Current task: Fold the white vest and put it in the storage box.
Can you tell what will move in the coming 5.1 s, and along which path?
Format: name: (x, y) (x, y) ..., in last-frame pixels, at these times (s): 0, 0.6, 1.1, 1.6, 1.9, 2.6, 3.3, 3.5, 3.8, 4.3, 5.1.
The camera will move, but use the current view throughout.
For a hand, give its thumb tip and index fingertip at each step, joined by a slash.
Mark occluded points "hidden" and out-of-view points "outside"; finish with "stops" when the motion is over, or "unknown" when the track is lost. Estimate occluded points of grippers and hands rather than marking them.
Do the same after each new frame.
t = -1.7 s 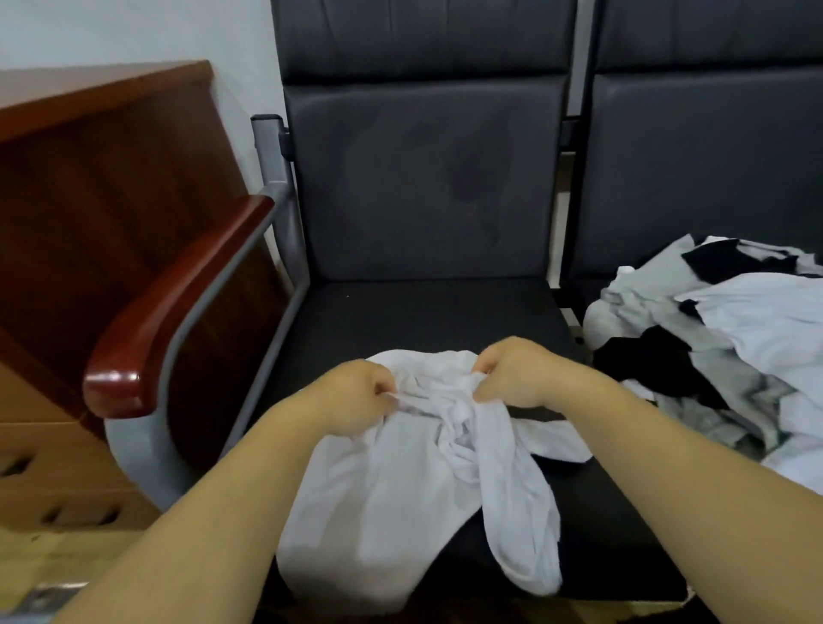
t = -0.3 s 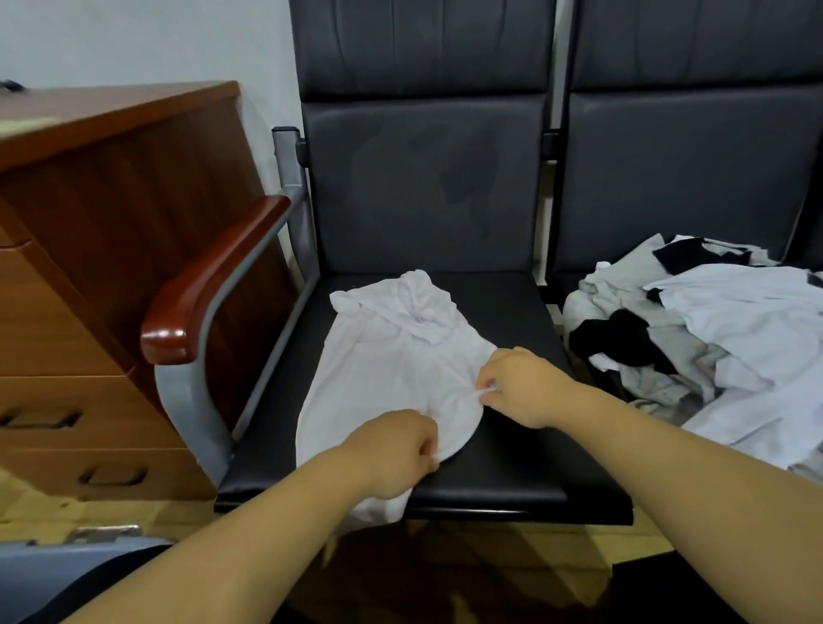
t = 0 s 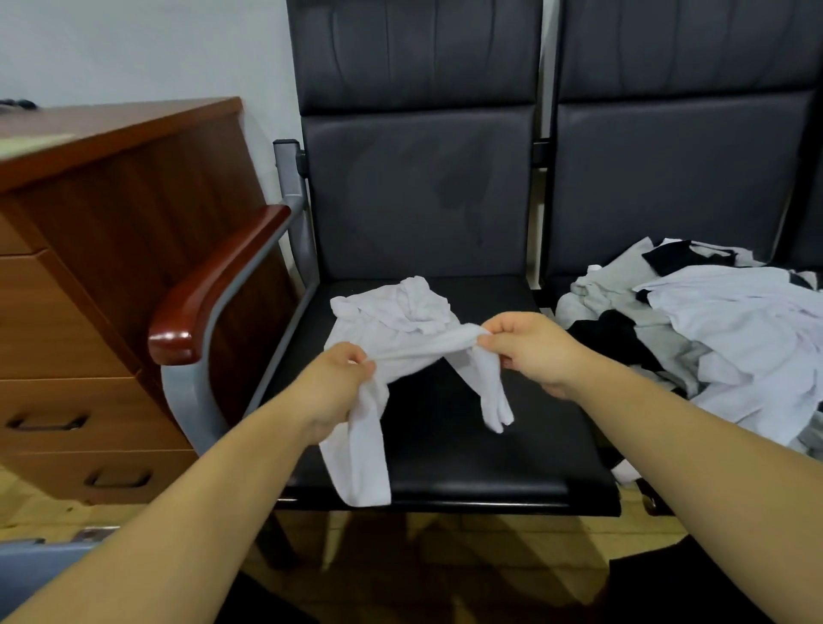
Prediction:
white vest: (399, 347) (402, 347) (401, 230) (427, 257) (413, 229) (474, 155) (482, 215) (434, 201) (440, 175) (406, 240) (407, 240)
left hand: (368, 365)/(368, 372) (371, 319)/(363, 318) (312, 50)/(327, 96) outside outside/(305, 7) outside outside outside/(350, 1) (303, 62)/(330, 48) (327, 196)/(337, 171) (350, 252)/(337, 249)
right hand: (481, 343)/(477, 347) (466, 293)/(464, 300) (504, 73)/(488, 83) outside/(524, 24) outside outside (554, 118)/(527, 107) (533, 62)/(525, 83) (517, 77)/(490, 60) (493, 156)/(481, 154) (475, 236)/(483, 235)

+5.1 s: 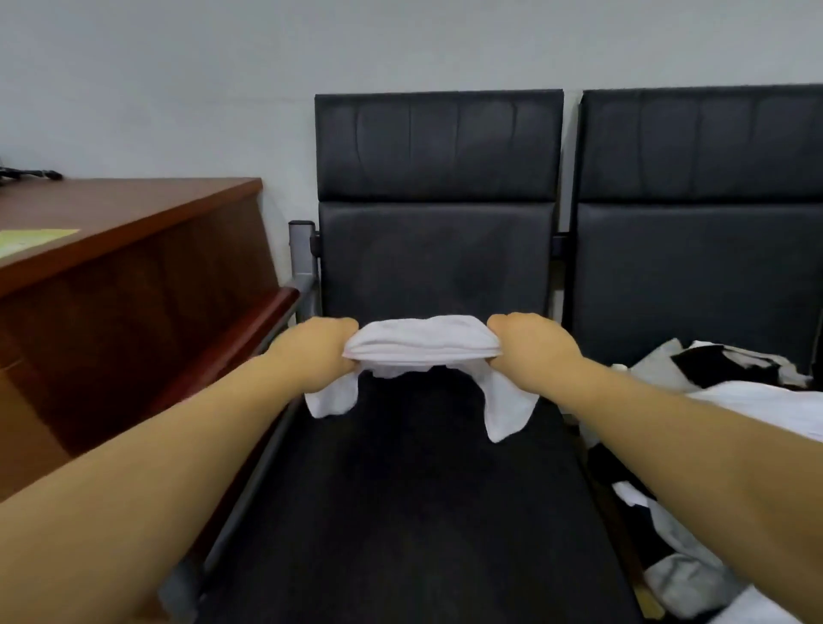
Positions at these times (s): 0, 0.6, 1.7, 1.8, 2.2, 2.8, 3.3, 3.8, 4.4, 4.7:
white vest: (422, 347) (432, 437) (448, 596) (451, 603) (461, 579) (464, 566) (436, 559) (443, 575) (451, 587) (443, 581)
left hand: (358, 357)/(344, 353) (360, 487)/(338, 462) outside outside (390, 614)/(359, 566) (444, 540)/(412, 507) outside/(577, 574) outside/(568, 569) outside/(565, 571) outside/(551, 562)
right hand: (496, 346)/(505, 348) (504, 470)/(513, 463) outside outside (546, 623)/(534, 594) (547, 538)/(563, 527) outside outside outside outside

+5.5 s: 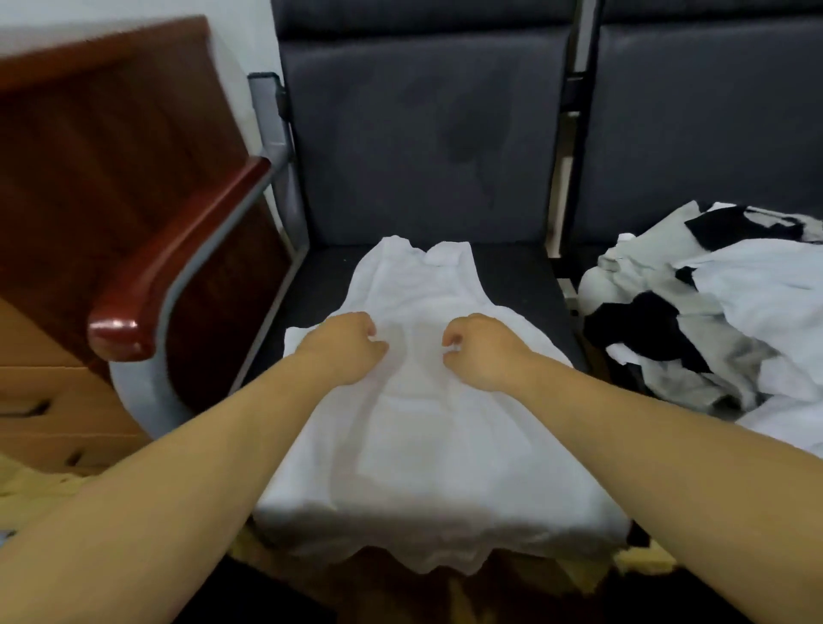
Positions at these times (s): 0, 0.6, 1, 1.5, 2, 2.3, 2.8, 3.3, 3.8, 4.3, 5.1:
white vest: (424, 405) (422, 344) (404, 293) (408, 345) (425, 414) (429, 413) (440, 432) (446, 414) (448, 413) (451, 413) (426, 423)
left hand: (384, 341)/(371, 331) (383, 245)/(378, 252) (342, 183)/(343, 181) (344, 263)/(347, 252) (355, 376)/(364, 370) (368, 340)/(364, 342) (399, 403)/(384, 410) (453, 317)/(444, 303) (450, 320)/(445, 299) (449, 319)/(445, 300) (344, 316)/(340, 312)
right hand: (451, 354)/(447, 346) (450, 233)/(452, 243) (427, 160)/(429, 169) (434, 223)/(442, 230) (463, 385)/(473, 377) (455, 357)/(469, 353) (480, 417)/(473, 408) (499, 302)/(508, 305) (505, 311)/(494, 297) (529, 280)/(533, 277) (484, 303)/(493, 301)

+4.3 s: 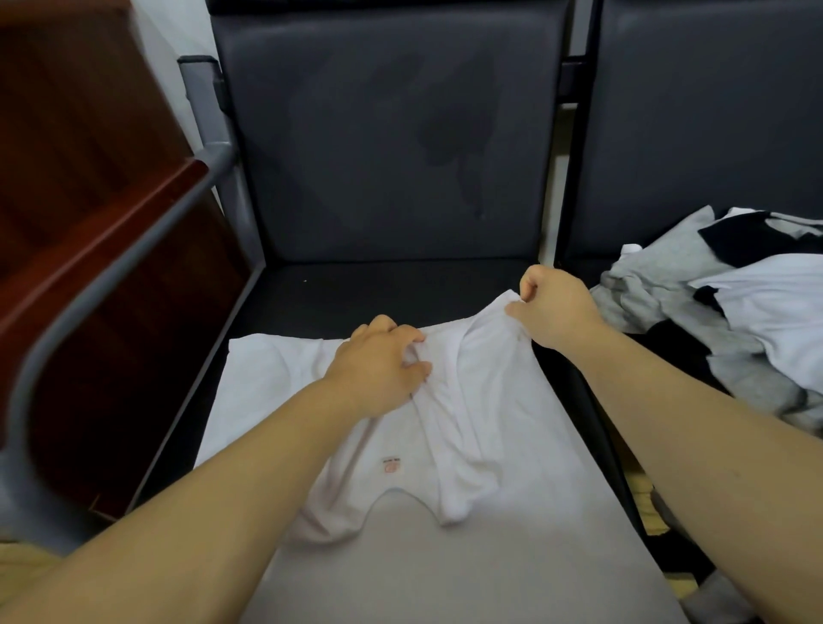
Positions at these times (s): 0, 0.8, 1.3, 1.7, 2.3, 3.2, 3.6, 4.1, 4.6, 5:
white vest: (431, 476) (401, 489) (391, 441) (388, 439) (402, 477) (401, 465) (394, 386) (393, 427) (383, 444) (387, 432)
left hand: (426, 358)/(422, 332) (298, 356)/(293, 350) (271, 288)/(262, 292) (234, 297)/(227, 301) (250, 458)/(243, 459) (265, 376)/(261, 369) (246, 298)/(252, 293) (205, 407)/(210, 409) (245, 509)/(229, 500) (370, 466)/(347, 422)
right hand: (522, 306)/(528, 303) (469, 335)/(480, 330) (463, 260)/(479, 266) (483, 261)/(498, 271) (509, 391)/(523, 387) (467, 335)/(474, 328) (484, 272)/(488, 277) (532, 364)/(537, 370) (540, 462)/(546, 449) (493, 420)/(469, 397)

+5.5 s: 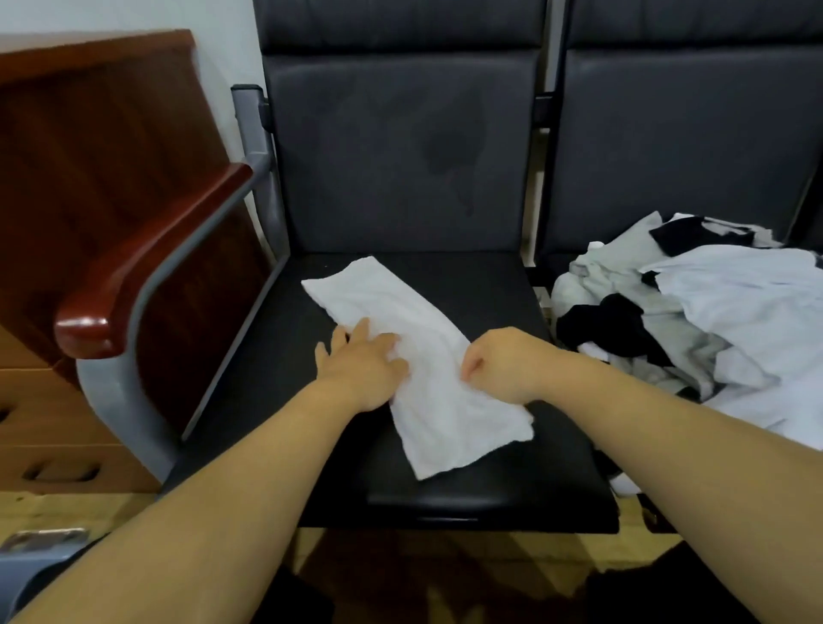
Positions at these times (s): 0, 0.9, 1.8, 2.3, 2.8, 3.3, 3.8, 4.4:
white vest: (422, 364) (430, 367) (426, 408) (435, 377) (435, 369) (426, 349) (114, 407) outside
left hand: (401, 358)/(395, 334) (389, 413)/(398, 396) (349, 405)/(343, 412) (382, 312)/(386, 312) (390, 304)/(380, 315) (388, 307)/(389, 296) (34, 335)/(50, 310) outside
right hand: (475, 371)/(483, 383) (426, 493)/(431, 439) (468, 409)/(441, 398) (477, 327)/(466, 319) (465, 306)/(475, 310) (444, 321)/(440, 302) (118, 335)/(109, 287) outside

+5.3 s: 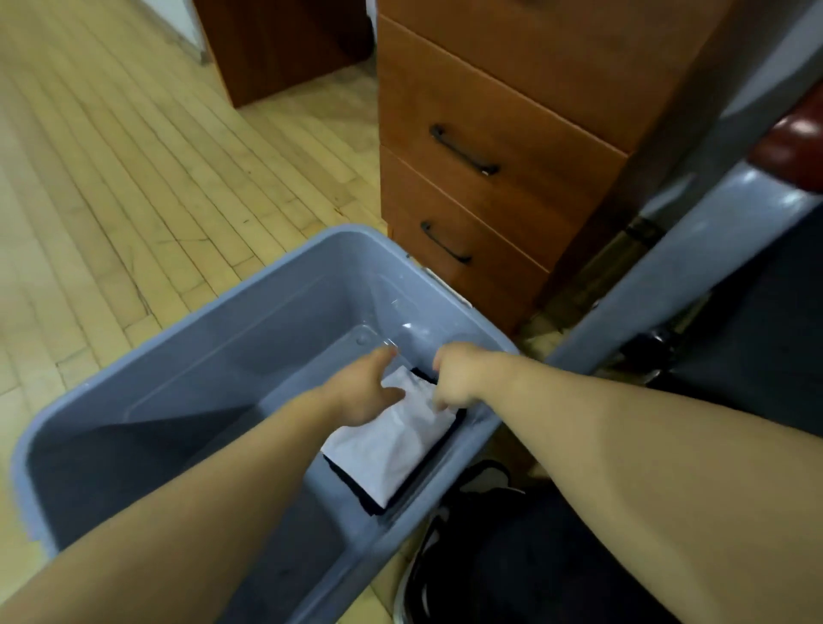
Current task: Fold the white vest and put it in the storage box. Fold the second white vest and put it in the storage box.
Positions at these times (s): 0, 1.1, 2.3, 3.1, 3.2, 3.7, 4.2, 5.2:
left hand: (402, 390)/(394, 347) outside unknown
right hand: (442, 405)/(450, 391) outside unknown

